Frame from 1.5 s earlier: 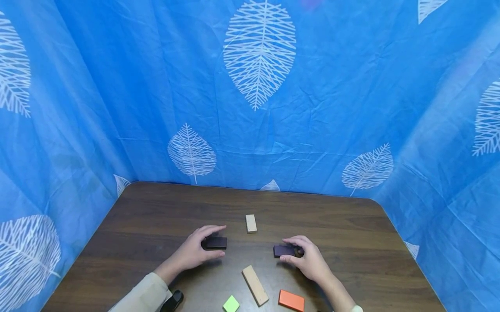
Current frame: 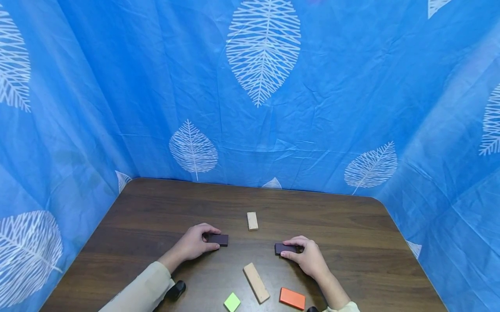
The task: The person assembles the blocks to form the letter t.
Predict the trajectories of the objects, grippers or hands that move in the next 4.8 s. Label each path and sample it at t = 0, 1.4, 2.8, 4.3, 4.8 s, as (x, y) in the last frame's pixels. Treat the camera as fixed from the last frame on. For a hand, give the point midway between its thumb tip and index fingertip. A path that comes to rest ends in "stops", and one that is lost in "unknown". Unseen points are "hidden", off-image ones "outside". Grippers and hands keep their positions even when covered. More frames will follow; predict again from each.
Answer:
dark purple block: (218, 240) (229, 239) (240, 246) stops
left hand: (221, 241) (233, 240) (243, 247) stops

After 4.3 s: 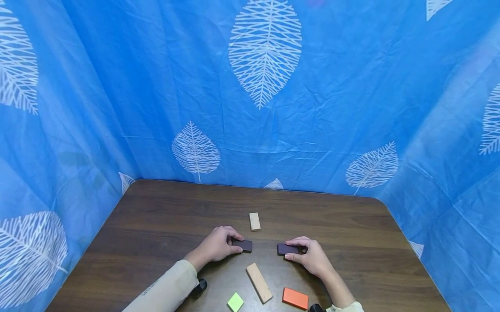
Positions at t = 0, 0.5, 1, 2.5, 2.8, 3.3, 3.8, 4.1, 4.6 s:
dark purple block: (287, 250) (287, 250) (288, 250) (271, 247) (267, 247) (263, 247) stops
right hand: (287, 251) (288, 251) (288, 252) (271, 248) (266, 249) (261, 250) stops

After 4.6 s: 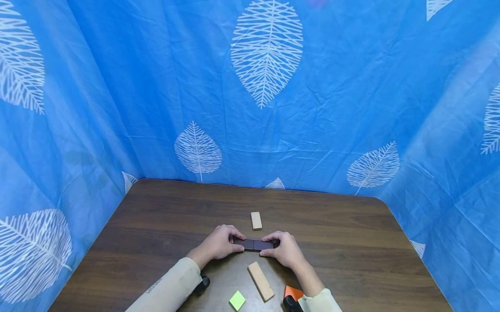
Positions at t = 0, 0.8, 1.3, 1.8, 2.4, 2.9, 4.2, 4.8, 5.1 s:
long light wooden block: (261, 281) (261, 281) (261, 281) (261, 281) (261, 281) (261, 281) (257, 275) (252, 273) (251, 272)
left hand: (246, 246) (246, 246) (248, 244) (254, 253) (260, 278) (263, 285) (261, 278) (254, 277) (252, 275)

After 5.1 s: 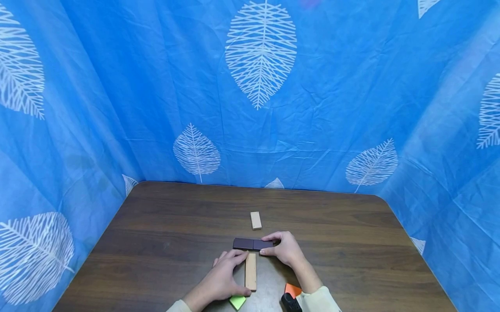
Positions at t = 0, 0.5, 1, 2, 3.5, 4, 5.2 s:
left hand: (252, 274) (251, 273) (245, 250) stops
right hand: (262, 248) (262, 248) (261, 248) (262, 248) (263, 244) (267, 231) (260, 220)

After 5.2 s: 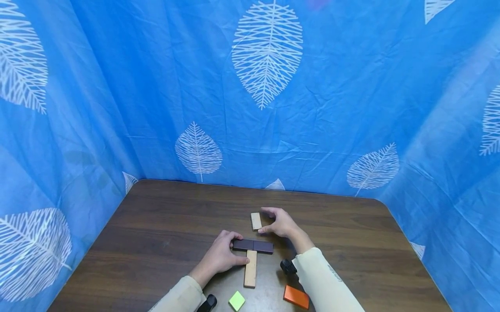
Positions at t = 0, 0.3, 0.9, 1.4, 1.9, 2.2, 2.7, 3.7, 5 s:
short light wooden block: (256, 221) (256, 221) (256, 224) (255, 229) stops
right hand: (261, 221) (258, 222) (257, 226) (255, 232) (255, 233) (254, 233) (254, 232) (254, 233) (260, 238)

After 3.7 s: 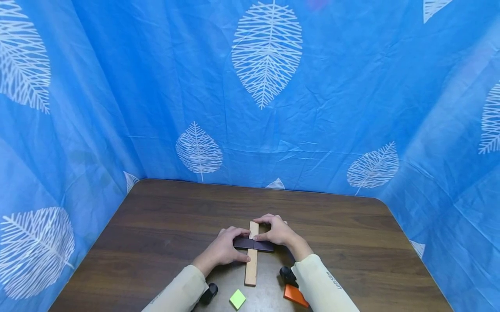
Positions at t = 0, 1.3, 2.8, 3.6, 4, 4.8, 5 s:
lime green cube: (237, 299) (237, 299) (237, 299) (237, 299) (237, 298) (250, 296) (251, 295)
right hand: (255, 231) (260, 237) (242, 297) (239, 304) (239, 306) (252, 304) (253, 302)

